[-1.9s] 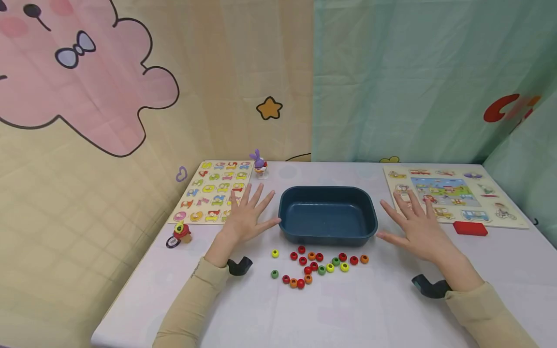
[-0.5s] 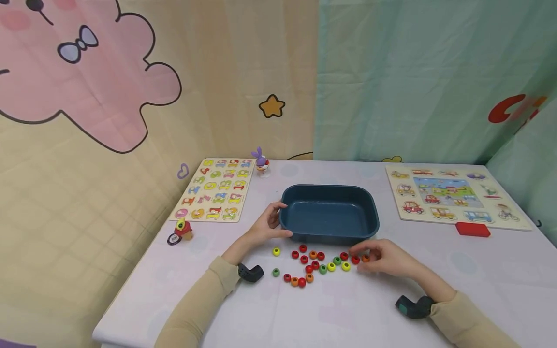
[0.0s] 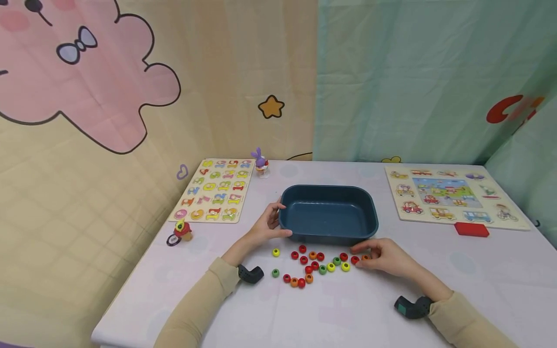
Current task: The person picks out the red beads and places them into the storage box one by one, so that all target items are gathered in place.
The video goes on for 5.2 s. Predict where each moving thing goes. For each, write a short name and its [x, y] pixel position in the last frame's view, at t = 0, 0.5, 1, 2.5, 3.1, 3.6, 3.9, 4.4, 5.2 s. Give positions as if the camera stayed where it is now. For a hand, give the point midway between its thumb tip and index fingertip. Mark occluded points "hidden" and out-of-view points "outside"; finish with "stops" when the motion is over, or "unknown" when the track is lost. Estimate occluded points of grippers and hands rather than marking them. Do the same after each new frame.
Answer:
red bead: [354, 260] [355, 259] [356, 259] [300, 207] [297, 211] stops
right hand: [353, 260] [353, 261] [354, 261] [296, 207] [296, 209] [323, 212] [344, 246] [346, 261] [344, 261]

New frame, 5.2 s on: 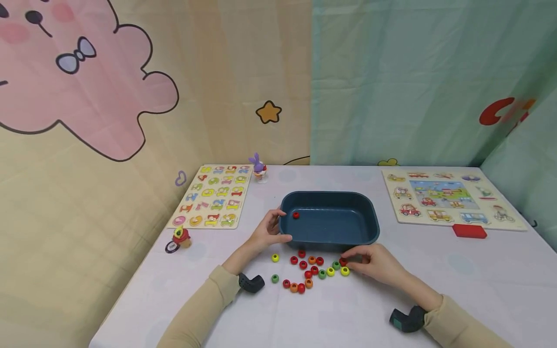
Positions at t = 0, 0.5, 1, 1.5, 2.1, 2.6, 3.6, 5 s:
red bead: [343, 262] [343, 264] [341, 252] [314, 196] [298, 204] [301, 212] stops
right hand: [344, 265] [343, 267] [341, 256] [313, 197] [297, 203] [298, 213] [304, 205] [318, 264]

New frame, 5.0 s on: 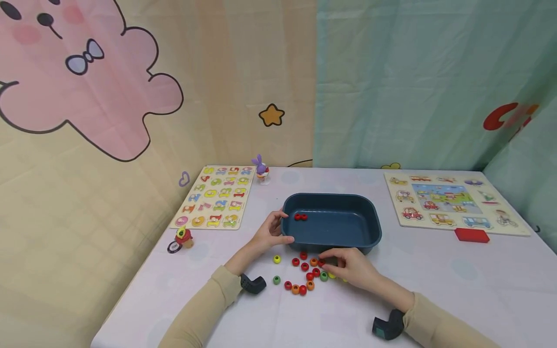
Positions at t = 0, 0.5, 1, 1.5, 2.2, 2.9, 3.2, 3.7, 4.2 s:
red bead: [321, 263] [321, 263] [321, 262] [324, 229] [309, 201] [308, 215] stops
right hand: [320, 266] [319, 265] [319, 265] [322, 231] [306, 200] [307, 216] [307, 216] [308, 203] [313, 245]

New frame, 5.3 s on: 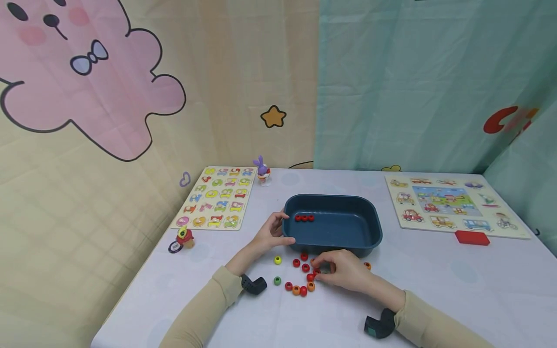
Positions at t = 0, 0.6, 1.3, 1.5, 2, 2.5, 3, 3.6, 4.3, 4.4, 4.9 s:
red bead: [316, 273] [319, 239] [315, 196] [315, 203] [316, 217] stops
red bead: [310, 277] [310, 277] [310, 277] [310, 277] [310, 277] [310, 277] [310, 277] [310, 277] [312, 278] [312, 278] [319, 248]
right hand: [312, 274] [315, 242] [313, 195] [314, 202] [315, 217] [315, 216] [314, 212] [313, 275] [310, 280] [310, 280] [318, 248]

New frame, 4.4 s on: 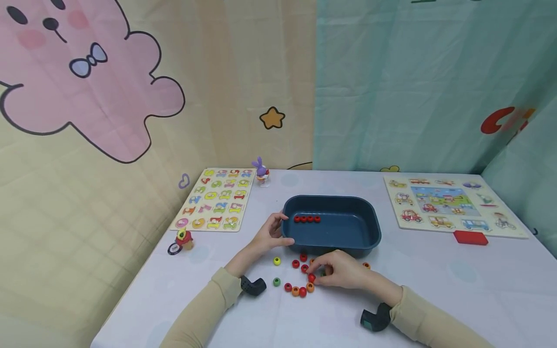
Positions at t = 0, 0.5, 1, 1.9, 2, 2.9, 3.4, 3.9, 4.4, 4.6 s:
red bead: [312, 278] [318, 248] [327, 200] [324, 218] stops
red bead: [305, 269] [305, 269] [305, 269] [305, 269] [305, 269] [305, 269] [305, 269] [304, 267] [302, 245] [304, 214]
right hand: [309, 280] [317, 249] [323, 203] [322, 219] [321, 219] [309, 243] [303, 270] [302, 270] [300, 248] [301, 218]

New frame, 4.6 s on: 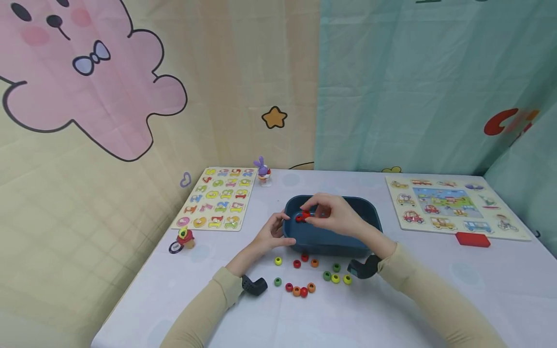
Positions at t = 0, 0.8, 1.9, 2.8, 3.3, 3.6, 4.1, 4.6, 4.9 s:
red bead: [305, 214] [298, 215] [299, 226] stops
red bead: [305, 258] [305, 258] [305, 258] [305, 258] [305, 259] [305, 259] [308, 268] [305, 266] [303, 224]
right hand: [303, 218] [295, 216] [292, 220] [304, 264] [303, 264] [303, 264] [304, 270] [301, 267] [302, 225]

